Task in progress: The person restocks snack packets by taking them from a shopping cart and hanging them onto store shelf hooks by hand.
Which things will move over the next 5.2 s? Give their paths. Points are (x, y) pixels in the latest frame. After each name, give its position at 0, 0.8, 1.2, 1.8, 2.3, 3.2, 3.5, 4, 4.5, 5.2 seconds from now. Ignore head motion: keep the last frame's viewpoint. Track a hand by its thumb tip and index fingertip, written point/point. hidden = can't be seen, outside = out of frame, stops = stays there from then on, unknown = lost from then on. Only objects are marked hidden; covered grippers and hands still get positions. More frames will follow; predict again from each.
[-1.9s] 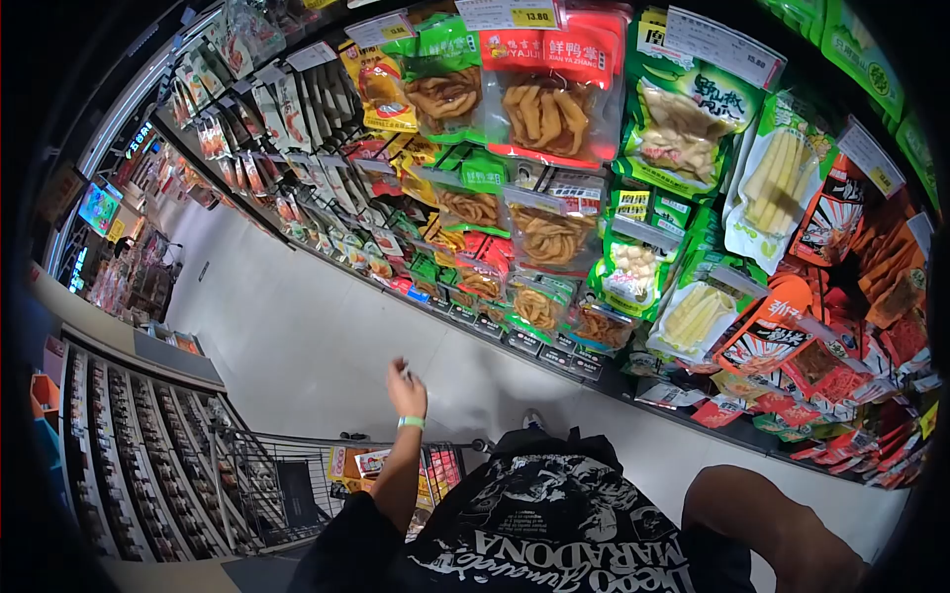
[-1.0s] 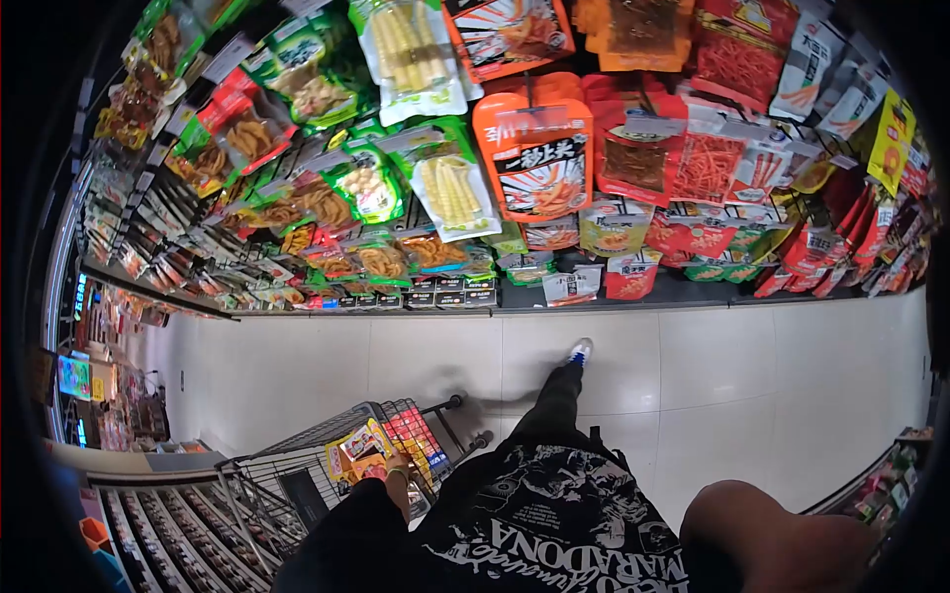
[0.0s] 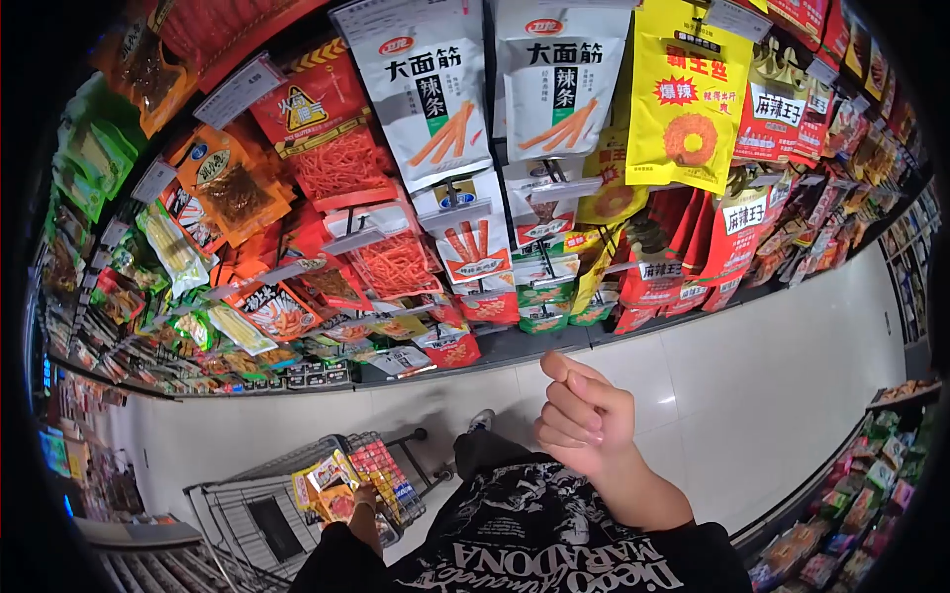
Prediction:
metal wire shopping cart: (304, 501) (402, 484) (413, 473) (424, 456) (433, 466) (427, 453) stops
white and orange pork jerky packet: (335, 494) (335, 494) (335, 494) (335, 494) (335, 494) (469, 449) (477, 448) (516, 456) (543, 462) (702, 410)
left hand: (372, 482)/(373, 483) (516, 450)/(509, 457) (549, 444)/(536, 443) (580, 447)/(567, 435) (593, 453)/(576, 439) (483, 464)/(468, 462) (466, 465)/(452, 464) (517, 473)/(509, 473) (574, 464)/(568, 460) (739, 407)/(721, 391)
right hand: (573, 370)/(570, 378) (715, 412)/(709, 428) (680, 428)/(673, 446) (661, 484)/(669, 468) (701, 436)/(668, 493) (670, 484)/(673, 487) (670, 481)/(672, 479) (668, 468)/(671, 469) (673, 446)/(669, 441) (758, 428)/(749, 425)

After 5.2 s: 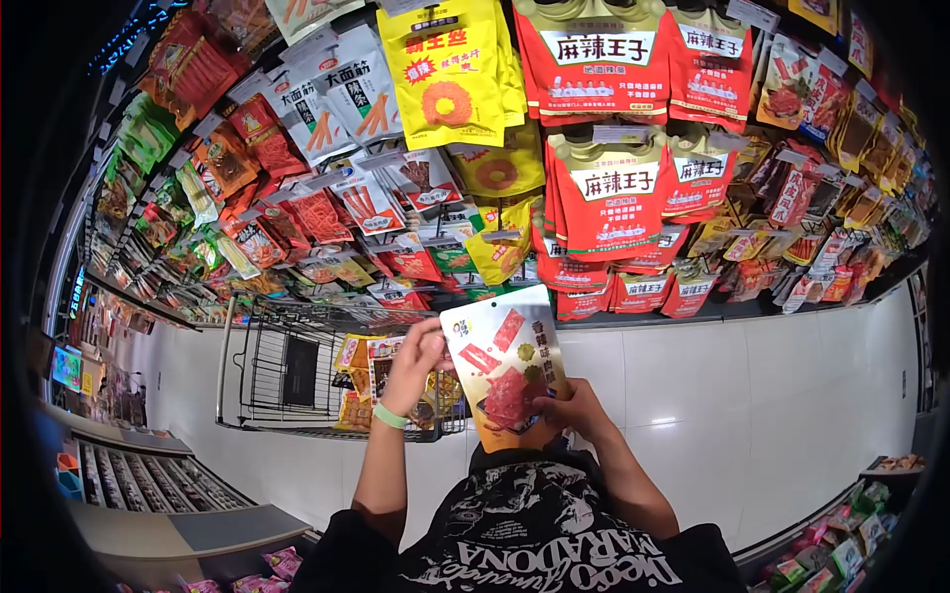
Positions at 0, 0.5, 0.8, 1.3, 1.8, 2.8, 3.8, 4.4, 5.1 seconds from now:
white and orange pork jerky packet: (505, 371) (481, 378) (471, 354) (431, 270) (417, 227) (725, 212) (813, 137) (835, 127) (827, 106)
9.90 price tag holder: hidden hidden hidden hidden hidden (833, 64) (833, 64) (819, 65) (810, 47)
left hand: (444, 341)/(445, 324) (502, 403)/(499, 386) (513, 387)/(514, 374) (479, 310)/(489, 334) (458, 282)/(467, 301) (458, 349)/(437, 340) (652, 259)/(651, 252) (849, 77)/(822, 33) (864, 85)/(842, 38)
right hand: (535, 403)/(540, 402) (525, 399)/(528, 398) (535, 388)/(535, 385) (523, 327)/(519, 326) (495, 304)/(497, 302) (700, 273)/(694, 267) (800, 195)/(792, 184) (831, 172)/(826, 163) (839, 138)/(831, 133)

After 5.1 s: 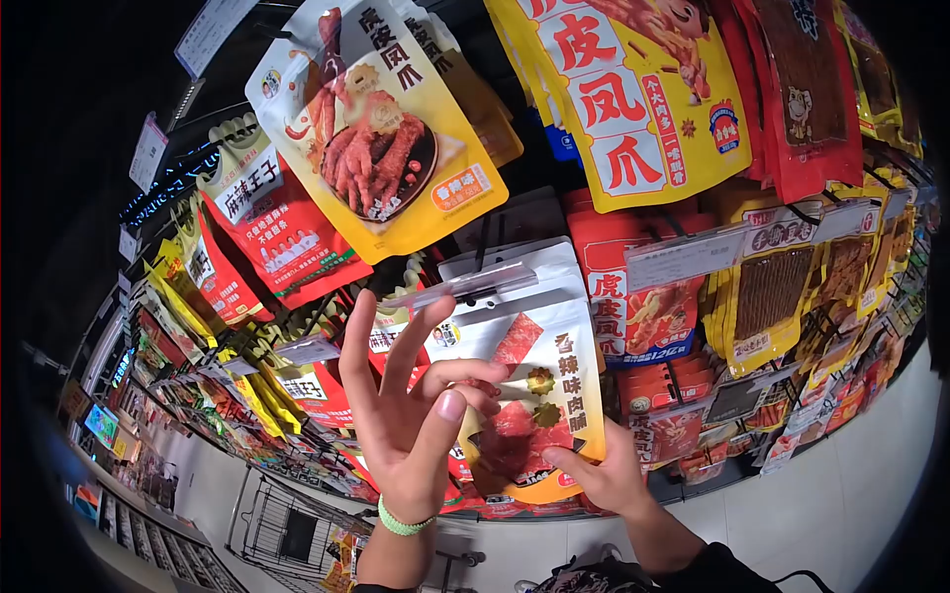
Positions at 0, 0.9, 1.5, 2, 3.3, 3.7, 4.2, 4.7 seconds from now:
metal wire shopping cart: (309, 537) (309, 537) (309, 537) (340, 557) stops
white and orange pork jerky packet: (520, 397) (531, 342) stops
yellow duck wing packet: (408, 577) (408, 577) (408, 577) (408, 577) outside outside (435, 557) (444, 544)
9.90 price tag holder: (457, 289) (482, 308) stops
left hand: (459, 392)/(360, 294) (378, 497)/(367, 473) outside (381, 586)/(381, 588) outside outside (316, 576)/(316, 565) (302, 565)/(307, 554)
right hand: (550, 452)/(556, 431) (543, 397)/(572, 364) (527, 586)/(530, 584) (518, 592)/(518, 588) outside outside (357, 579)/(363, 575) (342, 578)/(350, 576)

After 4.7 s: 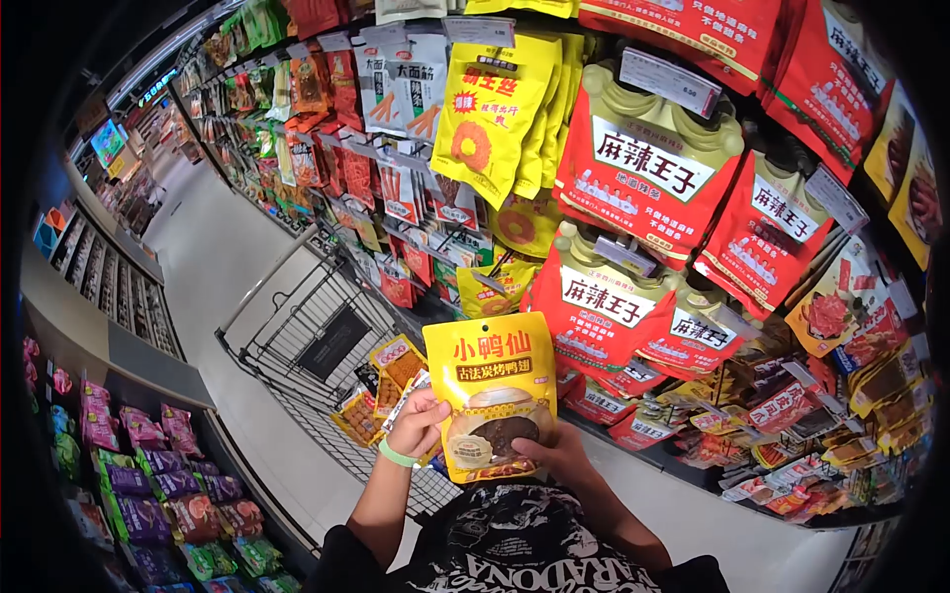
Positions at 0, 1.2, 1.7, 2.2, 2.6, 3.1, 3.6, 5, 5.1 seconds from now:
metal wire shopping cart: (338, 371) (338, 371) (338, 371) (338, 371) (338, 371) (338, 371) (338, 371) (425, 385) (425, 384)
yellow duck wing packet: (493, 397) (480, 408) (526, 405) (589, 438) (640, 455) (749, 424) (760, 383) (764, 366) (764, 366)
left hand: (446, 408)/(463, 390) (442, 385)/(444, 402) (508, 391)/(511, 395) (580, 437)/(573, 437) (644, 454)/(638, 449) (752, 418)/(756, 412) (746, 430)/(750, 429) (470, 478)/(455, 460) (469, 481)/(453, 459)
right hand: (519, 444)/(514, 438) (498, 448)/(496, 444) (549, 454)/(543, 450) (608, 466)/(600, 457) (672, 458)/(662, 458) (771, 428)/(765, 426) (784, 385)/(778, 384) (728, 424)/(739, 411) (692, 454)/(695, 443)

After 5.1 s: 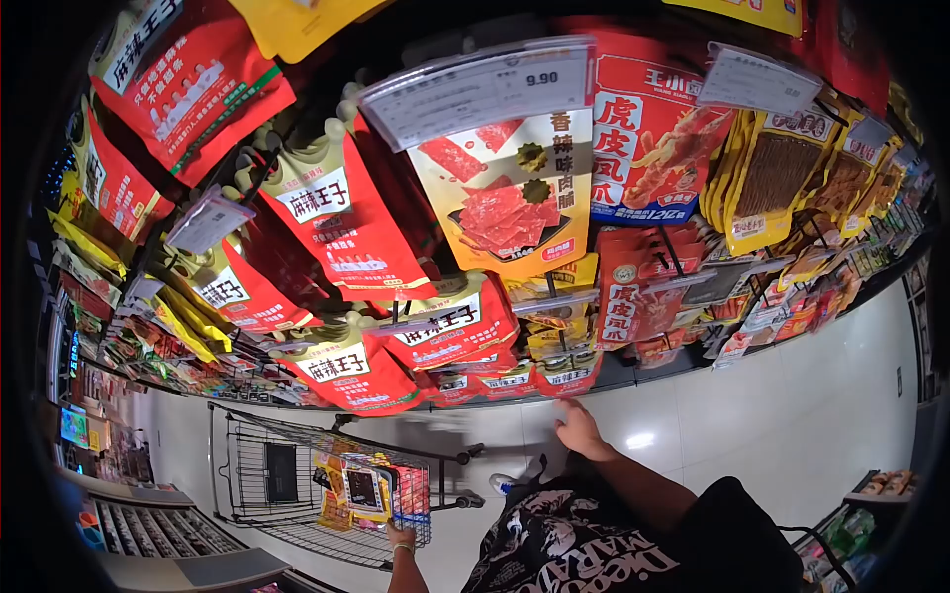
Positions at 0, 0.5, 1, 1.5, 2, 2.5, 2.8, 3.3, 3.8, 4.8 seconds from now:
metal wire shopping cart: (324, 477) (319, 487) (324, 504) (360, 491) stops
white packet of dark tofu snack: (365, 486) (365, 486) (365, 486) (423, 493) (435, 499) (466, 498) (455, 501) (404, 496) (539, 445) (735, 349)
left hand: (407, 526)/(389, 515) (415, 526)/(406, 523) (431, 530)/(433, 529) (413, 515)/(402, 507) (418, 512)/(403, 504) (459, 514)/(447, 511) (444, 512)/(436, 518) (410, 521)/(390, 514) (538, 484)/(537, 481) (699, 389)/(699, 375)
right hand: (556, 421)/(557, 404) (577, 465)/(582, 462) (544, 475)/(545, 472) (541, 493)/(545, 491) (542, 517)/(548, 510) (539, 507)/(544, 501) (570, 499)/(573, 492) (586, 483)/(583, 482) (636, 461)/(611, 455) (765, 340)/(756, 335)

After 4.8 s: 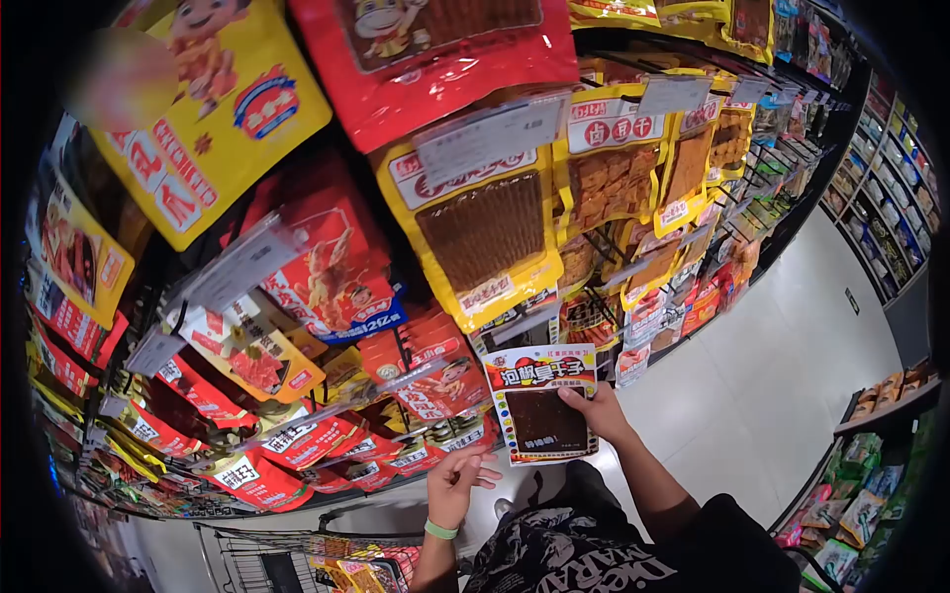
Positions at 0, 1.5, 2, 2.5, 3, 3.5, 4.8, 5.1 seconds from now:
metal wire shopping cart: (312, 563) (312, 563) (312, 563) (312, 563) (322, 590) outside (355, 579) (355, 579)
white packet of dark tofu snack: (543, 403) (540, 359) (535, 362) (522, 341) (522, 341) (522, 341) hidden hidden
yellow packet of brown tofu rolls: (383, 579) (383, 579) (383, 579) (383, 579) (383, 579) (383, 579) (412, 562) (405, 564)
4.50 price tag holder: (522, 322) (524, 341) (523, 343) (519, 344) hidden hidden hidden hidden
left hand: (477, 461)/(481, 446) (538, 366)/(525, 347) (534, 376)/(517, 351) (533, 418)/(526, 400) (405, 573)/(400, 569) (394, 582)/(403, 585) (435, 556)/(433, 556) (432, 555)/(431, 561)
right hand: (563, 390)/(559, 385) (552, 340)/(545, 336) (549, 340)/(542, 336) (559, 352)/(563, 345) (596, 462)/(597, 460) (513, 501)/(514, 500) (556, 533)/(560, 527) (563, 531)/(568, 524)

